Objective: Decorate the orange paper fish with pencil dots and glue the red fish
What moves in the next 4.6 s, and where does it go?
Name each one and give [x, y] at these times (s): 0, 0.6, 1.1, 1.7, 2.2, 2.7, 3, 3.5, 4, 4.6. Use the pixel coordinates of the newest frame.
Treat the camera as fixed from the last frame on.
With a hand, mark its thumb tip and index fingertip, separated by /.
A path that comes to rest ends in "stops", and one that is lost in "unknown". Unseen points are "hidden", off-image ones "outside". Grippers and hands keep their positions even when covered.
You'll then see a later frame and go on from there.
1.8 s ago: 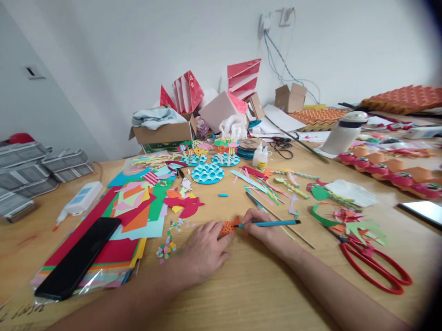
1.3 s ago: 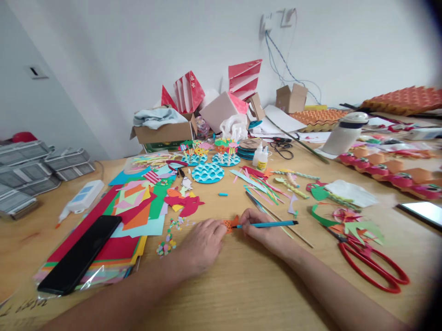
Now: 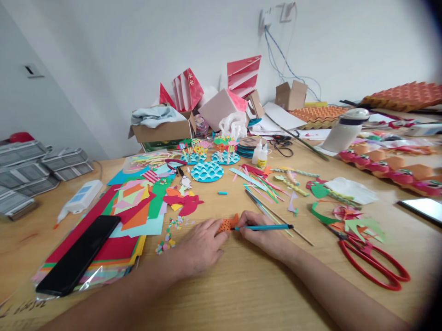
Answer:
left hand: [220, 251]/[228, 236] [221, 252]/[227, 236] [221, 252]/[227, 237] [221, 251]/[228, 236] [221, 251]/[227, 236] [221, 252]/[228, 236] [221, 251]/[229, 236] [227, 252]/[233, 234] [232, 250]/[236, 229] [234, 250]/[235, 230]
right hand: [244, 230]/[241, 232] [243, 231]/[241, 233] [244, 231]/[241, 233] [244, 231]/[242, 233] [243, 231]/[241, 233] [244, 231]/[241, 233] [245, 226]/[244, 227] [243, 219]/[243, 220] [243, 222]/[243, 225] [242, 224]/[240, 225]

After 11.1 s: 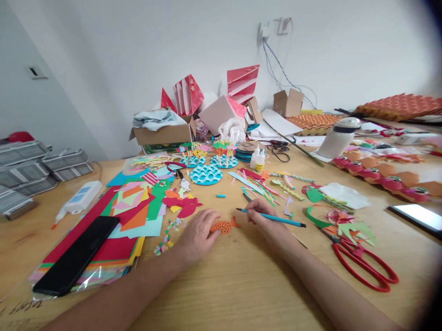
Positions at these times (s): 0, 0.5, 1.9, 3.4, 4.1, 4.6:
blue marker pen: [271, 217] [266, 218] [261, 242] stops
orange dotted paper fish: [222, 226] [222, 226] [222, 225] [223, 202] [225, 202] [218, 216]
left hand: [215, 231]/[221, 219] [217, 236]/[218, 222] [213, 230]/[212, 227] [216, 193]/[210, 200] [217, 193]/[213, 200] [209, 213]/[203, 217]
right hand: [250, 213]/[249, 213] [247, 214]/[243, 214] [239, 222]/[236, 223] [244, 201]/[243, 209] [240, 209]/[243, 218] [233, 216]/[240, 226]

